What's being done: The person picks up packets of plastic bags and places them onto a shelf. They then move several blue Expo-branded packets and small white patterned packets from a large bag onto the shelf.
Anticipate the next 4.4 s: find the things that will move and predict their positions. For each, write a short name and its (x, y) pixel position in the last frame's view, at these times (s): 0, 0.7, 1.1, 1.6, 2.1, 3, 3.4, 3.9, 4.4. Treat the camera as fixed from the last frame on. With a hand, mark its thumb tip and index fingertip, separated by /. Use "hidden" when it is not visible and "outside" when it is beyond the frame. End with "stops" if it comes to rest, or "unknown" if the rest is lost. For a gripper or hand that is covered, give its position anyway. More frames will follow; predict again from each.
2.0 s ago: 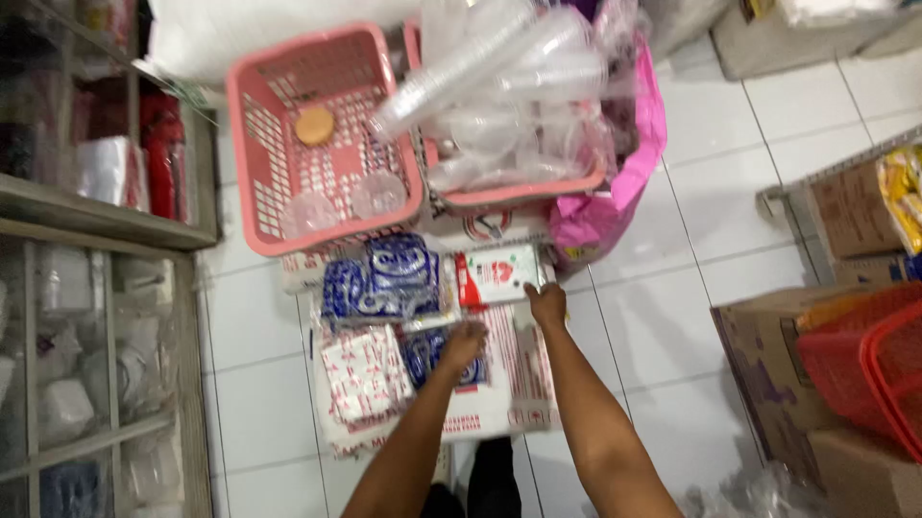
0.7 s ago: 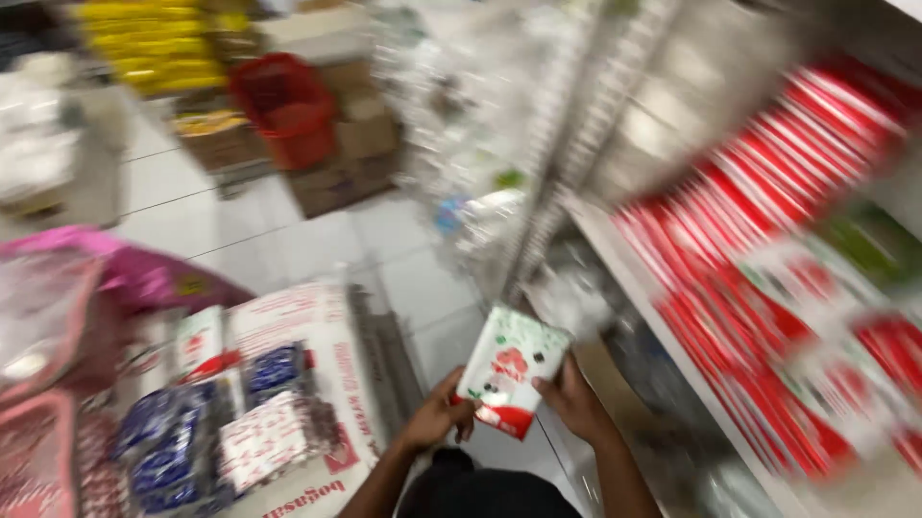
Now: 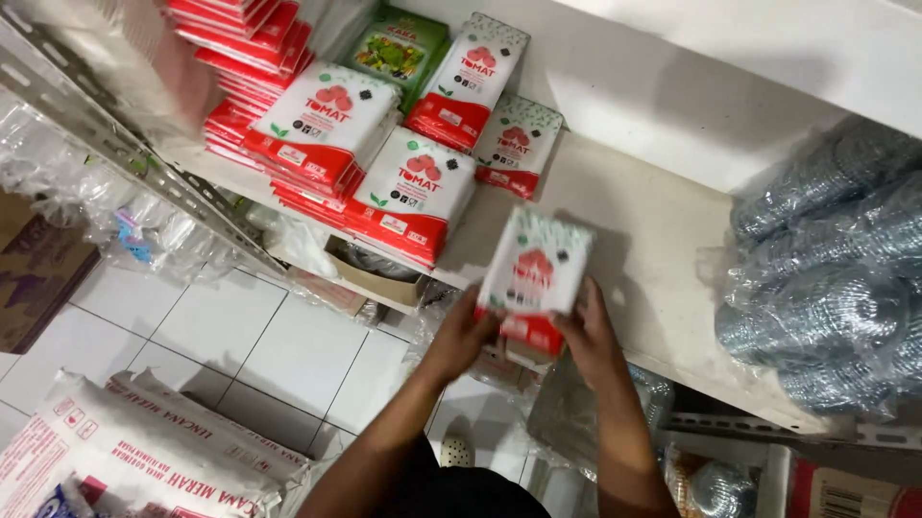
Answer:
red and white Tomat packet: (533, 278) (549, 123) (523, 184) (523, 184) hidden hidden hidden hidden hidden
left hand: (501, 308)/(496, 284) (549, 195)/(533, 163) (497, 304)/(491, 277) (252, 491)/(249, 476) (121, 505)/(121, 496) (55, 516)/(54, 513) (74, 490)/(67, 487) (83, 484)/(80, 484) (112, 464)/(121, 433)
right hand: (555, 313)/(578, 275) (566, 151)/(553, 153) (524, 273)/(527, 263) (312, 444)/(308, 433) (137, 443)/(138, 436) outside/(10, 486) (3, 515)/(3, 508) (23, 415)/(24, 421) (145, 365)/(137, 369)

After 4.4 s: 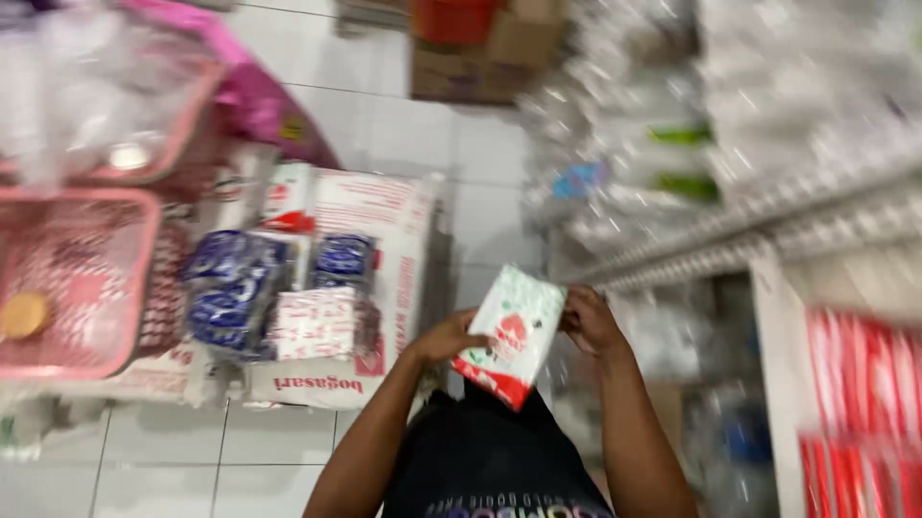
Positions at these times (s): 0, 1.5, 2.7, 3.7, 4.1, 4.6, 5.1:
red and white Tomat packet: (510, 334) outside hidden hidden hidden hidden outside
red and white Tomat packet: (291, 199) (291, 199) (291, 199) (301, 238) (343, 215) (500, 348) outside
left hand: (493, 346)/(498, 316) outside (407, 306)/(402, 297) (361, 276)/(362, 274) (392, 287)/(393, 282) (478, 357)/(476, 319) (628, 517)/(644, 476)
right hand: (564, 302)/(554, 296) outside (496, 300)/(488, 299) (326, 235)/(336, 227) (381, 218)/(383, 221) (547, 309)/(544, 312) outside/(658, 496)

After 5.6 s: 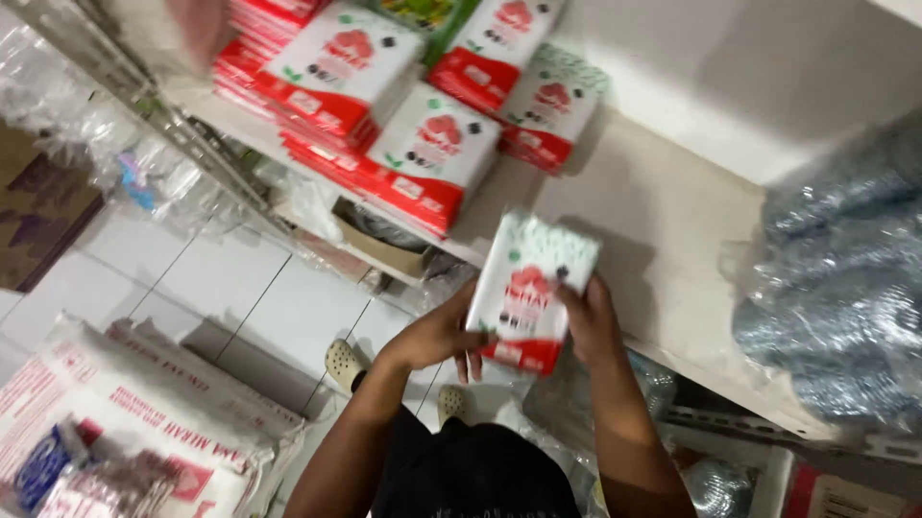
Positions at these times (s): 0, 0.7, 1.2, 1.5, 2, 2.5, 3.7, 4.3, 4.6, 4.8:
red and white Tomat packet: (533, 292) (549, 109) (602, 170) stops
red and white Tomat packet: outside outside outside outside outside outside outside (61, 245) (182, 226) (299, 245)
left hand: (487, 341)/(489, 279) (542, 206)/(532, 169) (242, 303)/(230, 275) (144, 371)/(136, 363) (160, 432)/(160, 435) (85, 439)/(77, 450) (92, 339)/(82, 339) (121, 272)/(132, 258) (220, 256)/(232, 249) (308, 264)/(320, 244)
right hand: (557, 284)/(554, 267) (560, 148)/(549, 145) (306, 344)/(299, 331) (201, 330)/(206, 331) (159, 349)/(176, 352) (98, 386)/(110, 391) (65, 314)/(94, 331) (166, 246)/(164, 240) (248, 251)/(266, 234) (359, 286)/(376, 259)

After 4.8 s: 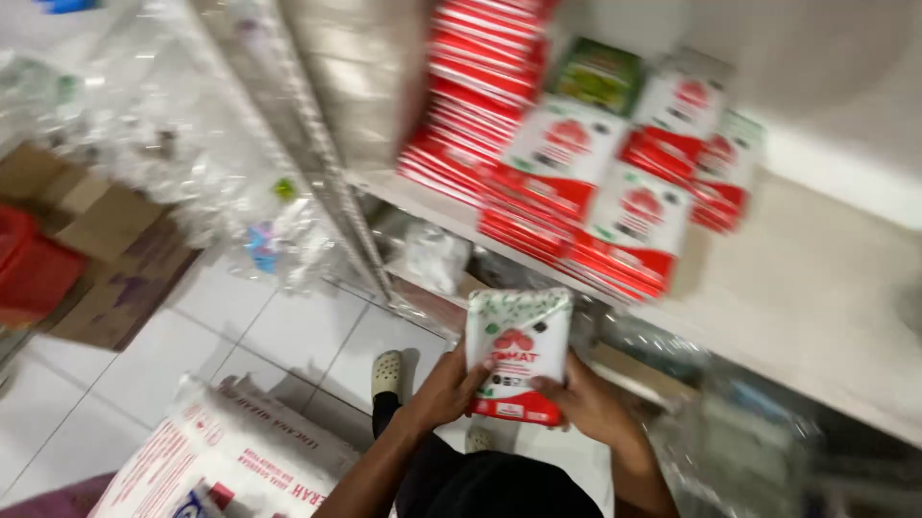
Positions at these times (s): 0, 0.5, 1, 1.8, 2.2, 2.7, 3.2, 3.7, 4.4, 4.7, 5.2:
red and white Tomat packet: (516, 355) (871, 205) (800, 126) (780, 172) stops
red and white Tomat packet: outside outside outside outside outside outside outside outside (220, 502) outside (644, 451)
left hand: (492, 360)/(493, 332) (782, 271)/(755, 200) (820, 206)/(765, 174) (598, 379)/(593, 359) (398, 497)/(369, 486) outside outside outside (283, 513)/(310, 491) (358, 509)/(368, 486) (595, 481)/(585, 430)
right hand: (536, 378)/(542, 343) (847, 244)/(849, 227) (784, 155)/(785, 163) (603, 416)/(588, 406) (427, 451)/(413, 430) (311, 456)/(318, 455) (217, 503)/(221, 503) outside (314, 434)/(310, 439) (409, 493)/(405, 486) (644, 445)/(629, 418)

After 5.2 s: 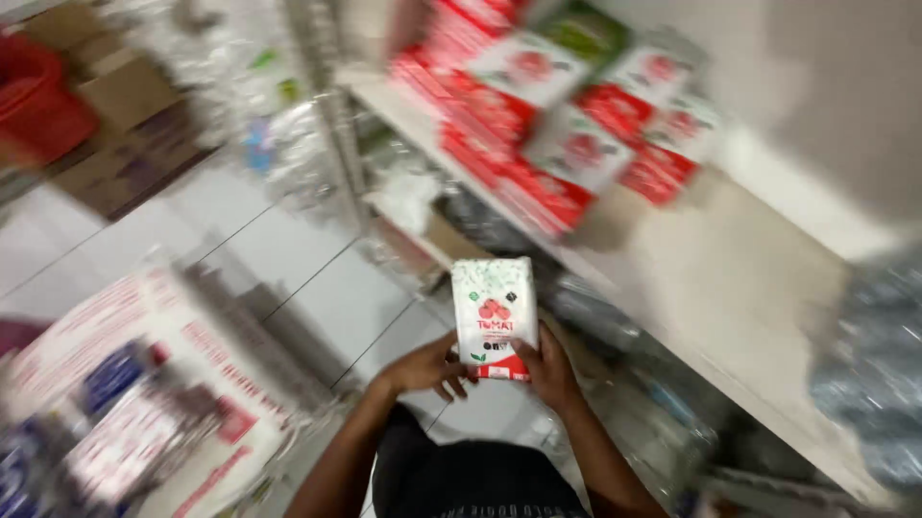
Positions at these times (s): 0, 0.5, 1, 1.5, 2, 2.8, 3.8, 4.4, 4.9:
red and white Tomat packet: (496, 318) (716, 221) (668, 80) (662, 62) (672, 101) (677, 140) stops
blue Expo packet: outside outside outside outside outside outside outside (6, 460) (237, 352)
left hand: (468, 368)/(474, 333) (615, 266)/(621, 250) (645, 149)/(628, 124) (624, 124)/(614, 92) (622, 179)/(615, 150) (376, 441)/(371, 428) (123, 514)/(117, 514) (23, 485)/(19, 490) (252, 398)/(239, 392)
right hand: (516, 344)/(514, 327) (698, 255)/(691, 249) (656, 123)/(689, 116) (619, 43)/(642, 32) (666, 108)/(692, 97) (472, 394)/(463, 396) (227, 460)/(233, 456) (189, 393)/(196, 399) (252, 325)/(248, 327)

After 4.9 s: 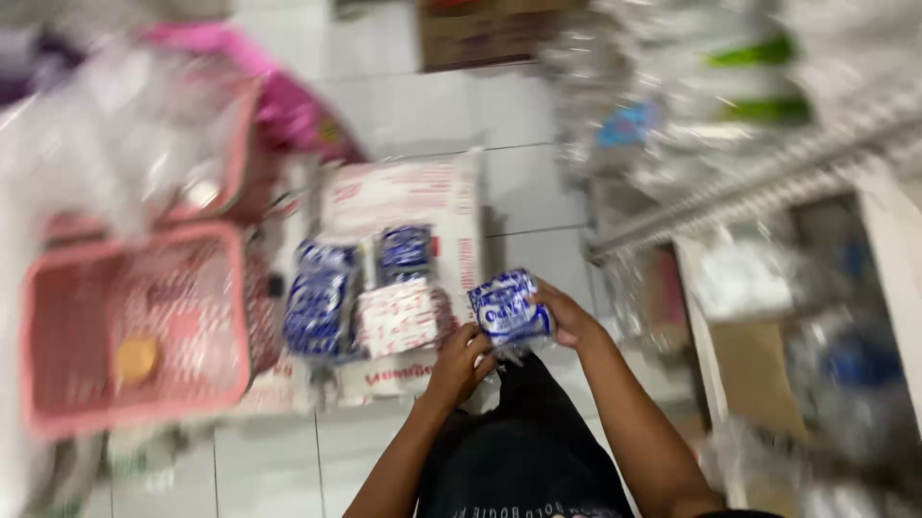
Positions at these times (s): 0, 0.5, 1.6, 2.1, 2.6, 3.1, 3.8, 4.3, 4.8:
blue Expo packet: (509, 309) (719, 487) outside outside outside outside outside outside hidden
blue Expo packet: (320, 305) (320, 305) (320, 305) (320, 305) (320, 305) (345, 311) (339, 300) (794, 471) outside
left hand: (495, 358)/(488, 345) (675, 470)/(697, 415) outside (766, 483)/(768, 443) (464, 371)/(452, 360) (367, 324)/(382, 341) (356, 315)/(366, 325) (695, 476)/(679, 482) outside
right hand: (529, 290)/(512, 279) (719, 491)/(728, 469) outside outside/(798, 504) (561, 392)/(556, 385) (399, 330)/(398, 333) (520, 375)/(510, 372) (763, 433)/(726, 405) outside

